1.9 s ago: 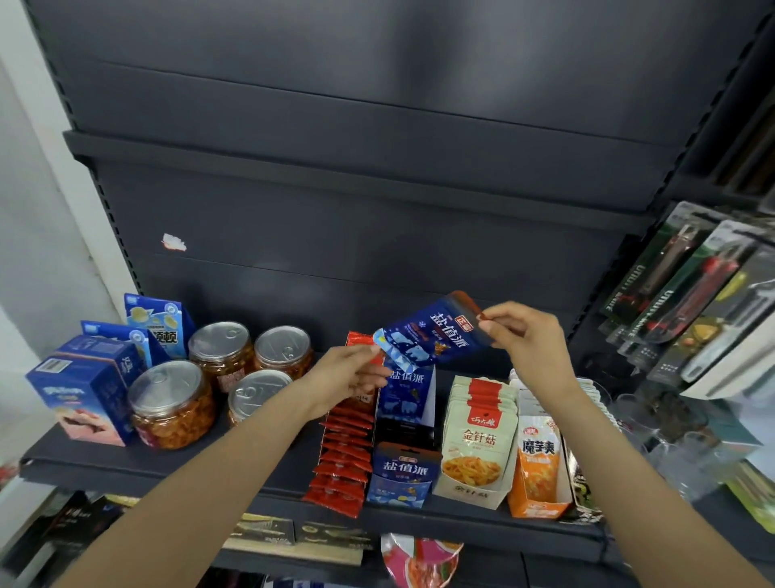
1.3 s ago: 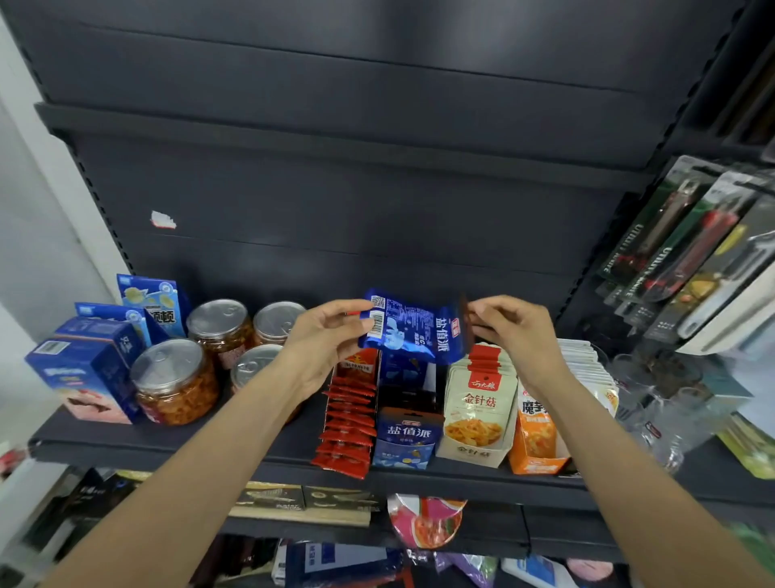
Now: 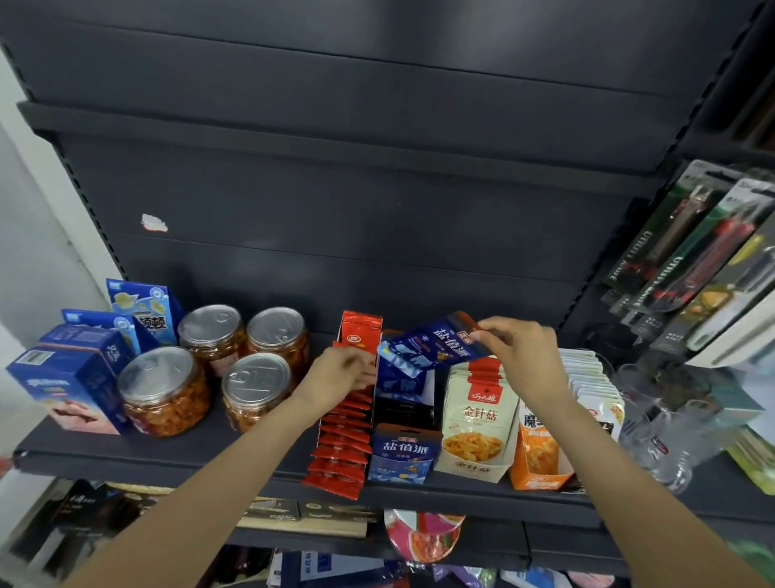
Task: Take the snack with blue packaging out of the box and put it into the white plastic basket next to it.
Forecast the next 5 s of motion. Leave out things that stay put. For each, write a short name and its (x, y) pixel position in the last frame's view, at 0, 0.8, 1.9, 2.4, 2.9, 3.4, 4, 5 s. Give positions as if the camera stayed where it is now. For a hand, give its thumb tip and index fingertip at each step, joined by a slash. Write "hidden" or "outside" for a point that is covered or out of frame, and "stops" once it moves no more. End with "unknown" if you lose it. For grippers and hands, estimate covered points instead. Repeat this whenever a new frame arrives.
blue snack pouch: (431, 344) (402, 362) hidden hidden hidden hidden hidden hidden
blue snack pouch: hidden hidden (405, 383) (422, 318) (416, 336) (406, 341) (428, 350) (407, 358)
left hand: (365, 360)/(375, 359) (382, 404)/(389, 403) (391, 354)/(391, 349) (376, 330)/(380, 335) (361, 342)/(365, 309) (351, 353)/(355, 318) (376, 385)/(383, 379) (383, 379)/(390, 377)
right hand: (475, 331)/(469, 328) (420, 354)/(412, 354) (413, 358)/(406, 355) (463, 309)/(457, 305) (486, 328)/(465, 315) (476, 330)/(460, 314) (467, 335)/(463, 329) (418, 334)/(410, 331)

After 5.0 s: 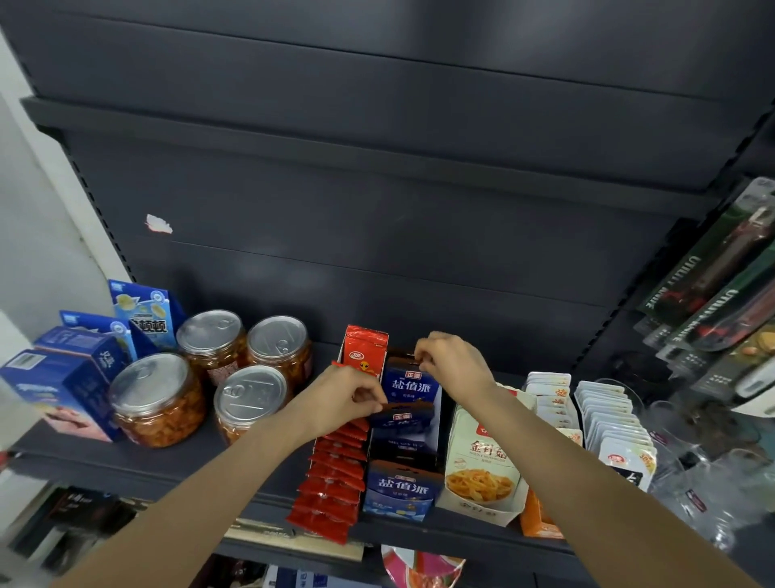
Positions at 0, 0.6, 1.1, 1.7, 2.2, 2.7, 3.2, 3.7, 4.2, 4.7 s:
blue snack pouch: (401, 422) (404, 408) (420, 376) (420, 367) (410, 374) (440, 386) (422, 400) (407, 393) (407, 381) hidden
blue snack pouch: hidden hidden hidden hidden hidden hidden hidden hidden (400, 425) (410, 395)
left hand: (382, 407)/(390, 406) (384, 384)/(392, 382) (369, 350)/(375, 367) (364, 366)/(373, 331) (354, 371)/(358, 329) (374, 398)/(381, 390) (382, 438)/(392, 425) (375, 418)/(384, 416) (377, 404)/(384, 401) (378, 353)/(382, 357)
right hand: (424, 357)/(416, 353) (418, 344)/(420, 345) (457, 347)/(453, 348) (501, 358)/(480, 336) (483, 373)/(472, 344) (475, 372)/(473, 365) (455, 375)/(451, 368) (421, 370)/(419, 366) (415, 353)/(421, 338) (432, 350)/(424, 347)

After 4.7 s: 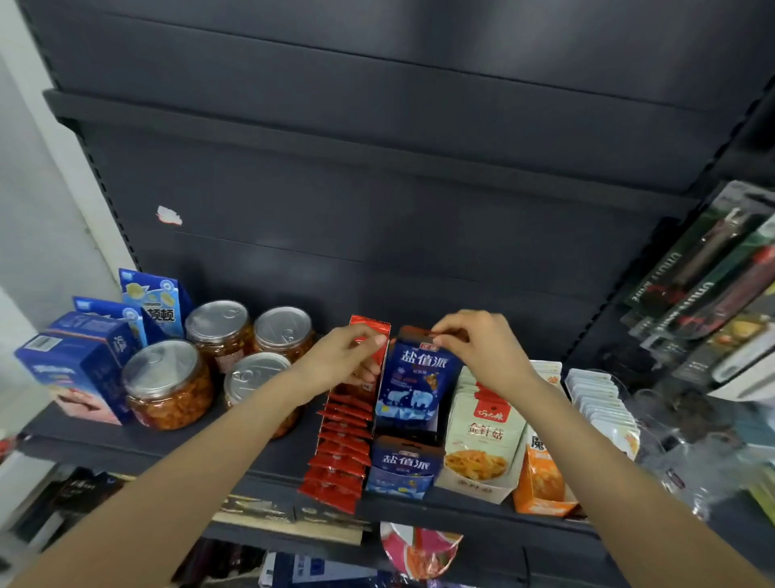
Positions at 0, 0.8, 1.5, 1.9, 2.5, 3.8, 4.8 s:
blue snack pouch: (415, 377) (436, 367) (421, 365) (445, 361) (418, 394) hidden hidden
blue snack pouch: hidden hidden hidden hidden hidden (415, 397) (429, 346)
left hand: (386, 337)/(389, 342) (388, 373)/(387, 349) (374, 377)/(366, 323) (383, 372)/(387, 377) (393, 422)/(402, 408) (401, 359)/(408, 358) (379, 345)/(379, 299)
right hand: (436, 335)/(428, 332) (498, 375)/(486, 360) (497, 369)/(479, 343) (493, 353)/(489, 342) (436, 375)/(430, 370) (425, 369)/(416, 363) (481, 351)/(477, 318)

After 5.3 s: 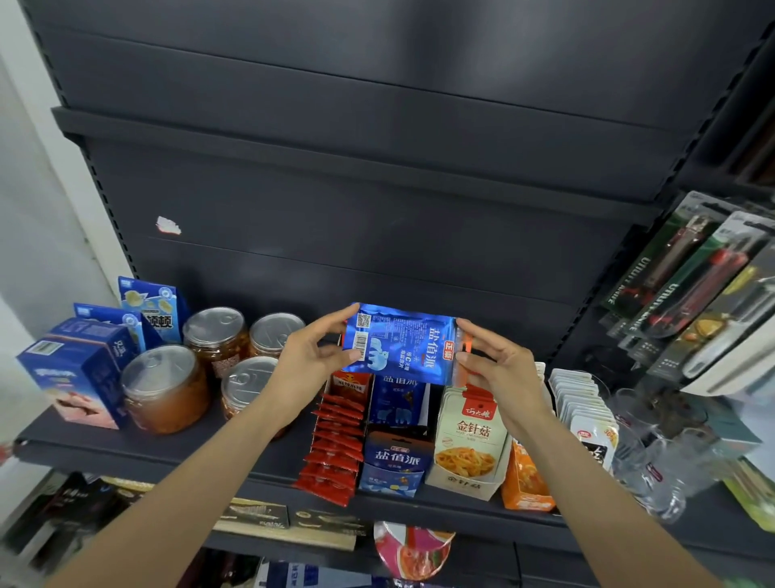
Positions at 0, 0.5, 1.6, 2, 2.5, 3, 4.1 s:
blue snack pouch: (406, 344) (427, 353) (402, 387) (402, 378) hidden hidden hidden
blue snack pouch: hidden hidden hidden (398, 414) (415, 360) (417, 344) (420, 368)
left hand: (360, 349)/(358, 301) (375, 353)/(383, 358) (379, 410)/(388, 406) (379, 398)/(386, 395) (364, 338)/(367, 353) (373, 349)/(379, 321) (368, 371)/(378, 355)
right hand: (462, 349)/(459, 319) (480, 347)/(474, 340) (416, 365)/(412, 356) (408, 352)/(409, 342) (436, 333)/(432, 328) (480, 341)/(464, 327) (477, 363)/(469, 354)

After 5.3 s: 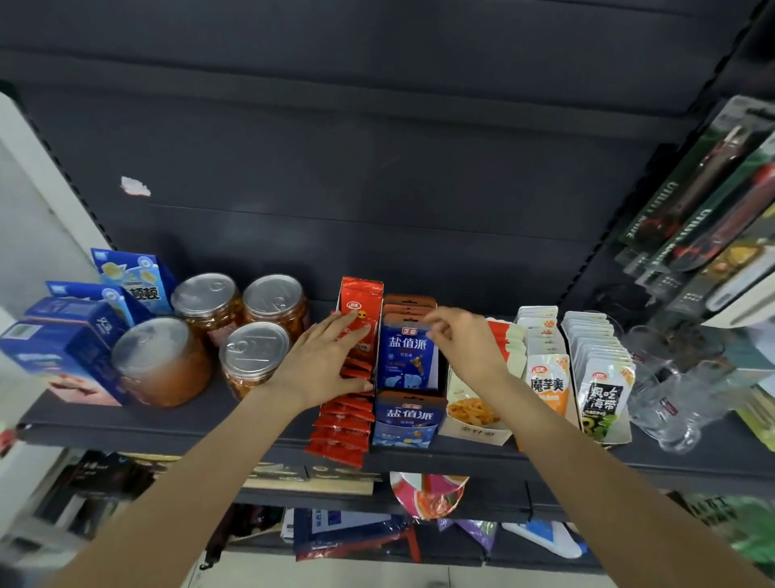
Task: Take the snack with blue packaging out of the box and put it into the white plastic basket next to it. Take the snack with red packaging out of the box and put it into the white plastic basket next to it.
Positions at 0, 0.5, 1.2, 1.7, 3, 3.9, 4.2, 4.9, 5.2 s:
blue snack pouch: hidden hidden (406, 385) (409, 357) (407, 324) (406, 360) (400, 356) stops
left hand: (372, 380)/(370, 314) (370, 381)/(368, 318) (372, 358)/(367, 321) (390, 374)/(371, 316) (355, 328)/(358, 283) (367, 355)/(367, 323) (364, 368)/(368, 340) (357, 380)/(366, 354) (357, 381)/(364, 358)
right hand: (430, 325)/(422, 313) (417, 375)/(407, 358) (420, 367)/(414, 359) (443, 313)/(436, 313) (480, 316)/(472, 292) (428, 337)/(422, 330) (417, 331)/(414, 318) (413, 384)/(401, 371) (426, 352)/(414, 345)

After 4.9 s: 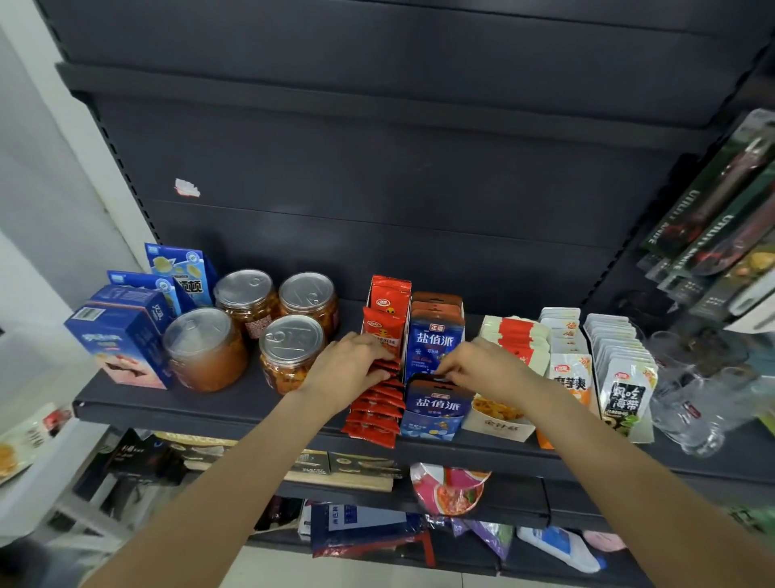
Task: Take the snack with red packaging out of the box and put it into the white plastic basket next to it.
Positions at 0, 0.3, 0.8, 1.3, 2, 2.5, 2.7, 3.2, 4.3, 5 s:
blue snack pouch: hidden (443, 366) (452, 315) (447, 287) (444, 286) (436, 302) (455, 308) (438, 352) hidden hidden
blue snack pouch: hidden hidden hidden hidden hidden hidden hidden hidden (444, 350) (447, 295)
left hand: (389, 369)/(397, 345) (389, 369)/(395, 349) (404, 333)/(408, 328) (397, 316)/(404, 303) (399, 311)/(392, 250) (386, 322)/(398, 300) (386, 312)/(394, 301) (395, 343)/(398, 301) (393, 344)/(392, 317) (398, 305)/(406, 299)
right hand: (441, 374)/(429, 362) (455, 343)/(444, 337) (492, 284)/(480, 283) (506, 275)/(493, 266) (497, 294)/(500, 261) (498, 287)/(488, 275) (501, 281)/(494, 275) (447, 327)/(440, 317) (458, 320)/(450, 314) (503, 282)/(497, 266)

